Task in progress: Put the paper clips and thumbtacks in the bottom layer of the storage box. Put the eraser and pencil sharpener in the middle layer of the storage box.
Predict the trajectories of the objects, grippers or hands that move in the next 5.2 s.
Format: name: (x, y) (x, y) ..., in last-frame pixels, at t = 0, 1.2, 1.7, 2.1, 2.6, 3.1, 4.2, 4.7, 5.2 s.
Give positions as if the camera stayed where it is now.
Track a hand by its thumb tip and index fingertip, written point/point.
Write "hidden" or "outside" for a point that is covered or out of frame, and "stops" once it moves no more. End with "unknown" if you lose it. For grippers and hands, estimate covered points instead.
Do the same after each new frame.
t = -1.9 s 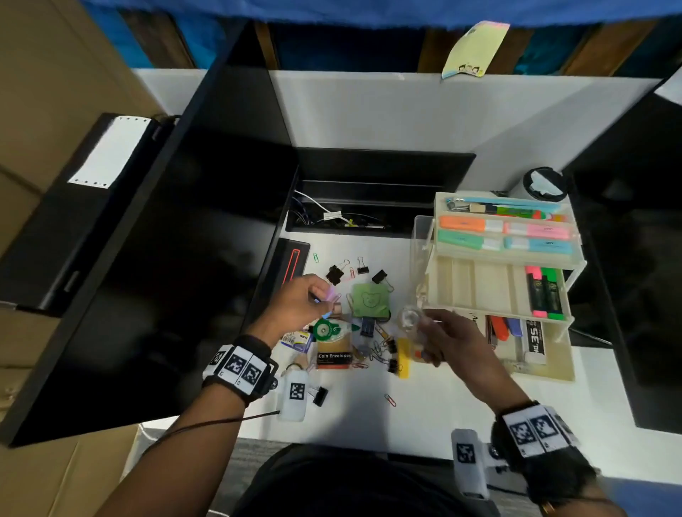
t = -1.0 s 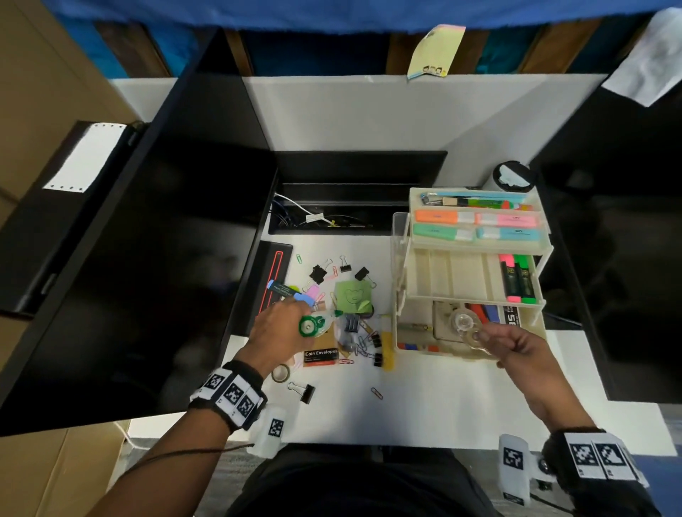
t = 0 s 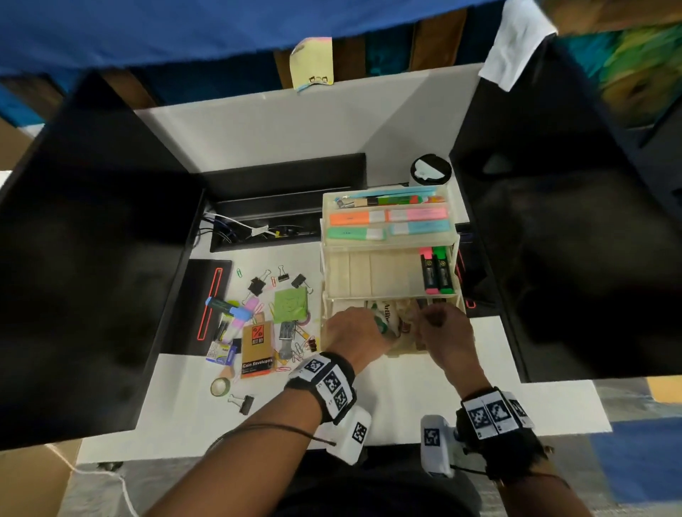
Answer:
brown coin envelope pack: (257, 349) (257, 349) (257, 349) (257, 349) (257, 349) (253, 351) (255, 320) (291, 304) (343, 313)
small beige tape roll: (220, 387) (220, 387) (220, 387) (220, 386) (220, 385) (221, 384) hidden (257, 311) (296, 296)
left hand: (397, 335)/(373, 333) (376, 326)/(362, 330) (350, 334)/(353, 336) (327, 332)/(333, 327) (218, 376)/(222, 370) (220, 396)/(222, 377) (220, 353)/(220, 362) (274, 310)/(277, 317) (280, 305)/(278, 293)
right hand: (413, 311)/(420, 316) (395, 314)/(404, 325) (388, 324)/(389, 320) (373, 327)/(378, 323) (284, 388)/(281, 382) (265, 383)/(259, 354) (271, 316)/(271, 312) (301, 316)/(306, 308) (361, 325)/(357, 320)

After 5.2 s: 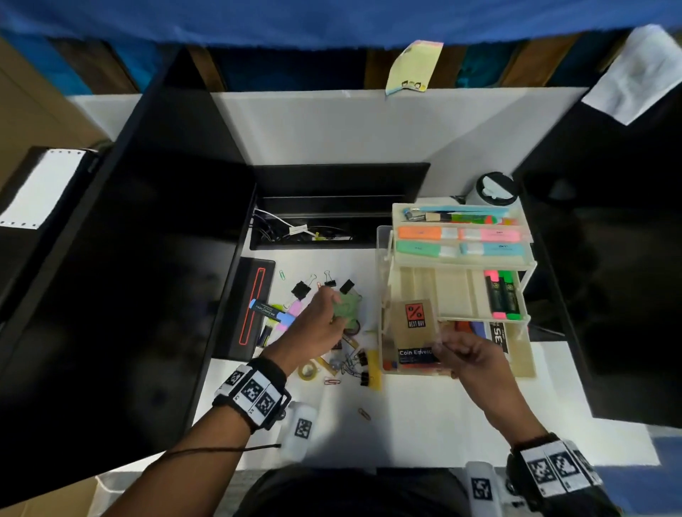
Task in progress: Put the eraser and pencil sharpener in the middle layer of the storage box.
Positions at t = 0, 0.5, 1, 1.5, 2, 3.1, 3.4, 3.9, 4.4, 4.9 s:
brown coin envelope pack: (415, 333) (438, 356) (410, 341) (395, 342) hidden hidden hidden (402, 349) stops
small beige tape roll: (363, 310) (407, 297) (405, 299) stops
green sticky note pad: (346, 308) (346, 308) (346, 308) (346, 308) (346, 308) (331, 320) (400, 349) (403, 330) stops
left hand: (344, 318)/(341, 305) (416, 314)/(412, 291) (412, 305)/(404, 301) (366, 306)/(370, 304) (293, 338)/(295, 339) (295, 361)/(292, 345) (314, 360)/(315, 347) (338, 363)/(339, 354) (316, 371)/(317, 363) (346, 386)/(343, 360)
right hand: (437, 348)/(432, 343) (460, 363)/(459, 360) (427, 341)/(424, 337) (415, 346)/(416, 345) (365, 357)/(369, 360) (345, 319)/(347, 324) (415, 345)/(423, 363) (420, 337)/(416, 342) (413, 339)/(411, 349) (415, 383)/(407, 365)

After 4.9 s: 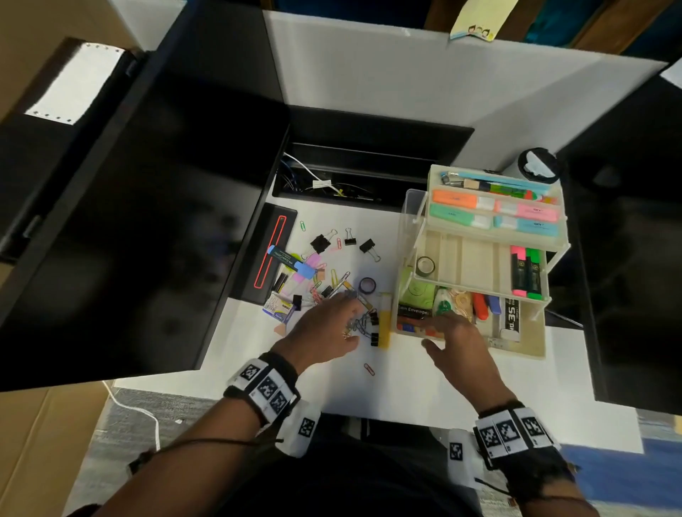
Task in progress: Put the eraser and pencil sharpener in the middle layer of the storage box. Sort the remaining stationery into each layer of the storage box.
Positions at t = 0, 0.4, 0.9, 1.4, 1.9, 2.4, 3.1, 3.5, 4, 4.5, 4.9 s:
black highlighter with blue cap: (291, 261) (291, 261) (291, 261) (291, 261) (291, 261) (335, 251) (420, 232) (488, 220) (514, 225) (488, 262) (511, 273)
yellow highlighter: (385, 326) (385, 326) (385, 326) (385, 326) (385, 336) (388, 334) (550, 226) (540, 220) (521, 234) (527, 233) (532, 233)
left hand: (358, 339)/(358, 315) (388, 357)/(393, 292) (381, 322)/(383, 299) (366, 318)/(387, 306) (326, 290)/(340, 269) (293, 278)/(304, 262) (419, 239)/(424, 227) (502, 227)/(500, 221) (514, 237)/(520, 228) (485, 264)/(499, 260) (514, 281)/(519, 267)
right hand: (426, 346)/(421, 328) (437, 349)/(431, 335) (437, 328)/(437, 324) (401, 345)/(399, 349) (374, 344)/(394, 349) (385, 358)/(401, 361) (570, 230)/(566, 217) (581, 219)/(571, 218) (553, 221)/(561, 222) (527, 241)/(519, 231) (564, 275)/(554, 268)

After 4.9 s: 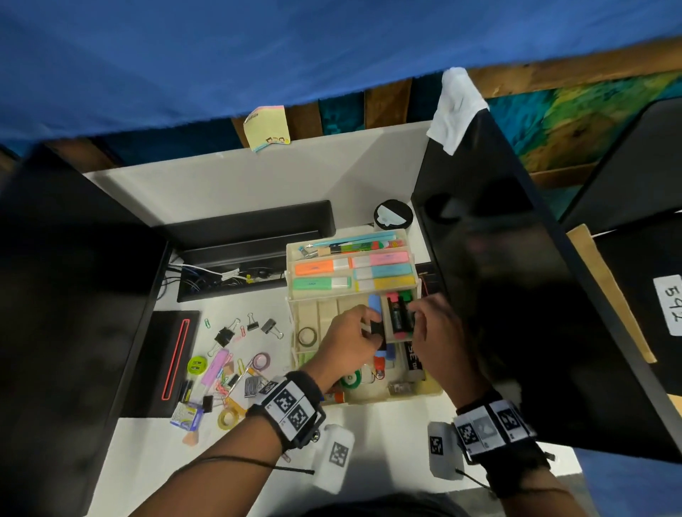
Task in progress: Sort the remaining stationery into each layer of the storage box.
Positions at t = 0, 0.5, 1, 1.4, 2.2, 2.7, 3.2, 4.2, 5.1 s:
black highlighter with blue cap: (377, 325) (380, 307) (379, 314) stops
grey pencil sharpener: (253, 386) (253, 386) (253, 386) (253, 386) (253, 386) (250, 386) (291, 345) (362, 305) (365, 314)
black binder clip: (210, 471) (210, 471) (210, 471) (210, 471) (207, 468) (199, 442) (211, 405) (252, 383) hidden
left hand: (377, 334)/(381, 318) (384, 320)/(387, 311) (352, 341)/(356, 323) (206, 431)/(216, 415) (205, 482)/(210, 473) (206, 456)/(203, 444) (217, 419)/(214, 410) (261, 395)/(260, 378) (204, 396)/(199, 407)
right hand: (418, 316)/(409, 312) (388, 344)/(384, 333) (377, 336)/(374, 330) (285, 422)/(279, 415) (255, 431)/(260, 422) (236, 398)/(250, 365) (283, 364)/(283, 355) (355, 318)/(364, 324) (265, 422)/(266, 399)

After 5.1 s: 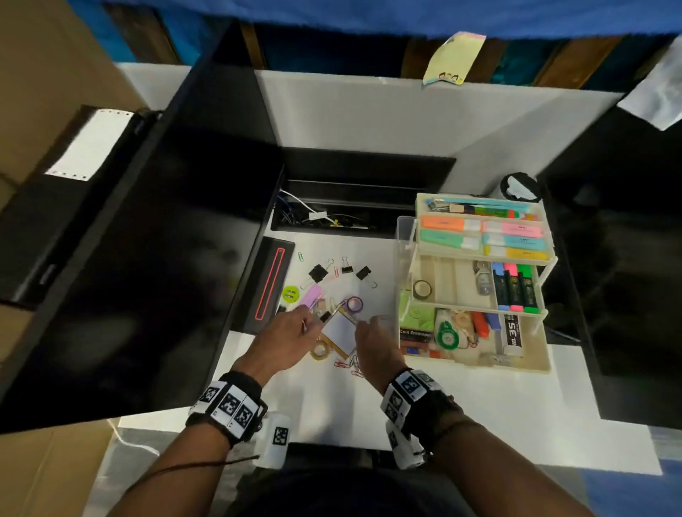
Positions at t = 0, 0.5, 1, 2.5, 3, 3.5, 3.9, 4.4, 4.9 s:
black binder clip: (363, 273) (363, 273) (363, 273) (363, 273) (363, 273) (363, 273) (363, 273) (357, 277) (351, 281)
left hand: (319, 322)/(310, 332) (275, 324)/(282, 308) (282, 322)/(286, 311) (425, 345)/(419, 334) (462, 349)/(465, 349) (442, 336)/(443, 341) (310, 302)/(318, 303) (320, 288)/(326, 279) (324, 284)/(324, 288)
right hand: (361, 361)/(364, 341) (366, 360)/(362, 336) (376, 342)/(375, 328) (489, 340)/(495, 328) (483, 356)/(474, 344) (466, 337)/(462, 340) (367, 319)/(362, 305) (351, 291)/(346, 266) (348, 283)/(352, 277)

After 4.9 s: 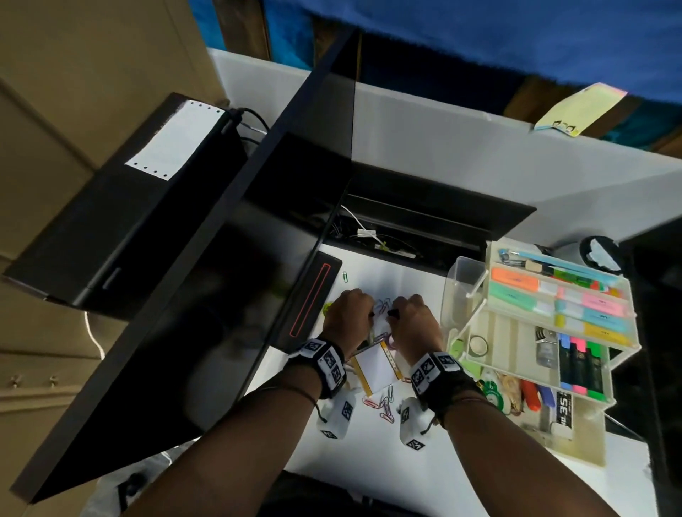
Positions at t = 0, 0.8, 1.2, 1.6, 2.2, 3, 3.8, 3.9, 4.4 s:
purple tape roll: (395, 341) (395, 341) (395, 341) (395, 341) (395, 341) (393, 339) (499, 366) (493, 363) (487, 346)
white notepad with orange edges: (376, 368) (376, 368) (376, 368) (376, 368) (376, 368) (376, 368) (390, 371) (394, 365) (417, 370)
large black binder clip: hidden (376, 283) (450, 334) (523, 418) hidden hidden hidden hidden hidden
black binder clip: (393, 313) (401, 306) (499, 385) (545, 435) hidden hidden hidden hidden hidden
left hand: (367, 313)/(366, 317) (379, 295)/(371, 286) (451, 344)/(449, 334) (536, 437)/(545, 430) (517, 430)/(516, 423) (378, 377)/(368, 331) (382, 364)/(376, 351) (384, 358)/(378, 353) (399, 357)/(401, 353)
right hand: (391, 316)/(395, 310) (393, 313)/(402, 311) (489, 394)/(498, 379) (529, 444)/(539, 451) (519, 442)/(528, 429) (397, 338)/(400, 334) (489, 365)/(488, 360) (485, 363)/(482, 359) (486, 353)/(488, 352)

